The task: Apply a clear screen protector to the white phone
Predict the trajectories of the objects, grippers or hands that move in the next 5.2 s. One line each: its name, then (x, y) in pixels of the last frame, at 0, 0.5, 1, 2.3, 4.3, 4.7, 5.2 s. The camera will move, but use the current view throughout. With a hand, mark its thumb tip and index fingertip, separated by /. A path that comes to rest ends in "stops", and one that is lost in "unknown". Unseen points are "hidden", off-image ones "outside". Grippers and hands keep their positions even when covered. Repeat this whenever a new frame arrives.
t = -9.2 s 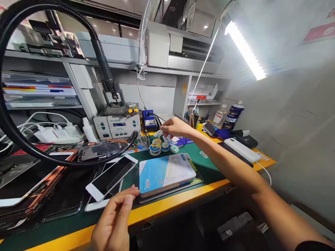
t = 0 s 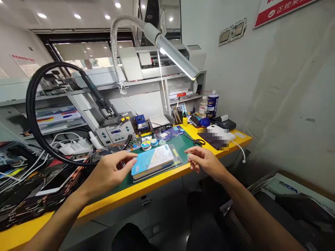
clear screen protector: (177, 148) (148, 130) (141, 142) (114, 126) hidden (110, 126) (134, 137)
black scissors: (196, 141) (196, 141) (196, 141) hidden (181, 136) (170, 134) (170, 134)
left hand: (139, 162)/(140, 158) (142, 135)/(142, 139) (144, 143)/(145, 147) (128, 135)/(129, 136) unknown
right hand: (186, 155)/(185, 154) (155, 135)/(156, 135) (142, 146)/(146, 145) unknown

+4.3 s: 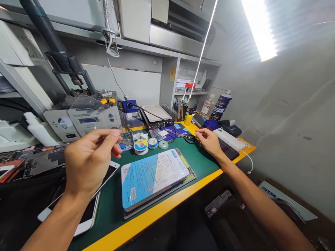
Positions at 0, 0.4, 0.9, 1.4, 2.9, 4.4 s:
clear screen protector: hidden (81, 110) (132, 139) (143, 135) (142, 165) (101, 124)
right hand: (195, 132)/(195, 132) (185, 132)/(187, 137) (145, 134)/(147, 144) (151, 142)/(155, 148) (152, 158)/(153, 162) (163, 123)/(165, 130)

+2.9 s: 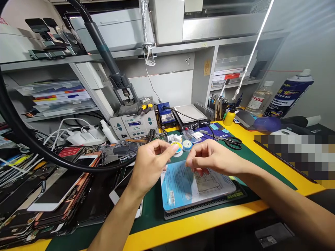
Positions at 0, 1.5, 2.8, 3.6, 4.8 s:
clear screen protector: (181, 171) (144, 128) (145, 123) (144, 122) (138, 126)
small blue tape roll: (187, 146) (187, 146) (193, 140) (191, 150) (191, 150)
left hand: (180, 146)/(174, 152) (147, 132)/(146, 132) (135, 131)/(135, 131) (133, 132)/(134, 131) (126, 131)/(129, 131)
right hand: (191, 165)/(191, 169) (201, 126)/(203, 133) (193, 146)/(190, 139) (198, 140)/(195, 142) (177, 127)/(177, 129)

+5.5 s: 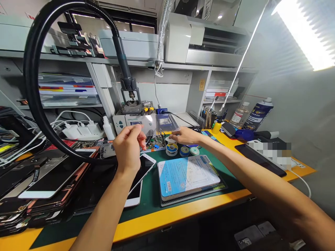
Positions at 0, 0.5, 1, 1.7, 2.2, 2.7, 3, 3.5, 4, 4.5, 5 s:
white phone: (140, 171) (140, 171) (140, 171) (140, 171) (140, 171) (140, 171) (140, 171) (140, 171) (138, 170) (119, 176) (74, 207)
clear screen protector: (149, 124) (178, 122) (191, 121) (195, 122) (205, 117) (195, 120) (199, 134) (210, 136) (215, 152) (209, 145) (147, 156)
left hand: (142, 126)/(144, 127) (154, 127)/(154, 130) (173, 138)/(171, 142) (172, 139)/(171, 144) (169, 137)/(168, 141) (163, 133)/(162, 137) (169, 143)/(172, 138) (152, 139)/(150, 129) (144, 178)/(137, 159) (126, 184)/(110, 161) (83, 208)/(58, 184)
right hand: (173, 138)/(171, 141) (189, 131)/(186, 134) (192, 131)/(186, 138) (191, 142)/(188, 150) (195, 143)/(194, 148) (194, 133)/(195, 139) (196, 126)/(192, 141) (195, 138)/(196, 139) (194, 141)/(192, 139) (191, 143)/(186, 145) (142, 140)/(138, 139)

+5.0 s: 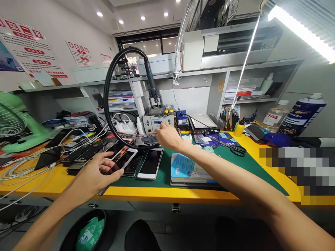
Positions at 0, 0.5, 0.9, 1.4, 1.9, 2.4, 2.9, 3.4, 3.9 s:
white phone: (119, 167) (112, 176) (110, 179) (110, 187) (113, 186) (132, 166) (180, 131) (197, 140) (193, 160)
clear screen protector: (154, 136) (140, 146) (140, 151) (148, 157) stops
left hand: (123, 168)/(113, 154) (117, 172)/(108, 159) (114, 177)/(104, 162) (113, 185)/(104, 167) (117, 183)/(108, 166) (137, 161)/(130, 150) (187, 127)/(182, 132) (178, 139)/(173, 140) (175, 172)/(174, 149)
right hand: (160, 134)/(158, 134) (156, 143)/(155, 142) (147, 156)/(153, 153) (162, 144)/(162, 145) (166, 127)/(164, 128) (174, 129)/(173, 131) (182, 140)/(176, 133) (205, 131)/(195, 139) (196, 148)/(195, 157)

